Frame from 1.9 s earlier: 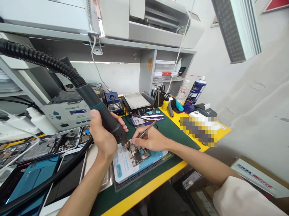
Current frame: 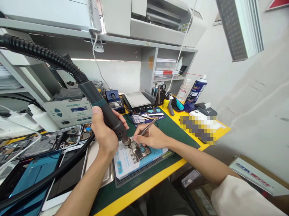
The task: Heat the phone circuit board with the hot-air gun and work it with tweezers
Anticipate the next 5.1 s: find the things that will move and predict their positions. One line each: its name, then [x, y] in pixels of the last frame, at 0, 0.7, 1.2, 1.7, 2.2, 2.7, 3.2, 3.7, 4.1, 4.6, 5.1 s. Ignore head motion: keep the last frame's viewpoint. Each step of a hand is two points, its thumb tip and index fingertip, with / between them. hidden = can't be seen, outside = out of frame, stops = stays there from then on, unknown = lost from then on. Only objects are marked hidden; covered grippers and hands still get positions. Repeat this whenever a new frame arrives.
black hot-air gun: [104, 112] [104, 112] [104, 111] [104, 111] [104, 111] [104, 111] [104, 111] [104, 111] [104, 111] [109, 116] [111, 119]

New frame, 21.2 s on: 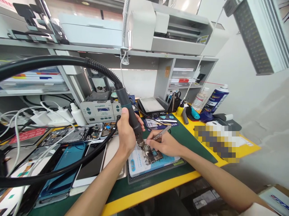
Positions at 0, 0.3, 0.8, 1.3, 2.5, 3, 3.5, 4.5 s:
black hot-air gun: [131, 116] [130, 116] [130, 115] [131, 117] [136, 126] [136, 124] [128, 120] [128, 118]
metal tweezers: [158, 136] [157, 136] [157, 136] [157, 136] [153, 138] [152, 137] [158, 134] [158, 134]
left hand: [124, 107]/[139, 119] [125, 106]/[139, 119] [123, 105]/[138, 118] [125, 106]/[140, 120] [131, 112]/[140, 122] [131, 114]/[141, 123] [118, 111]/[136, 120] [121, 111]/[139, 122]

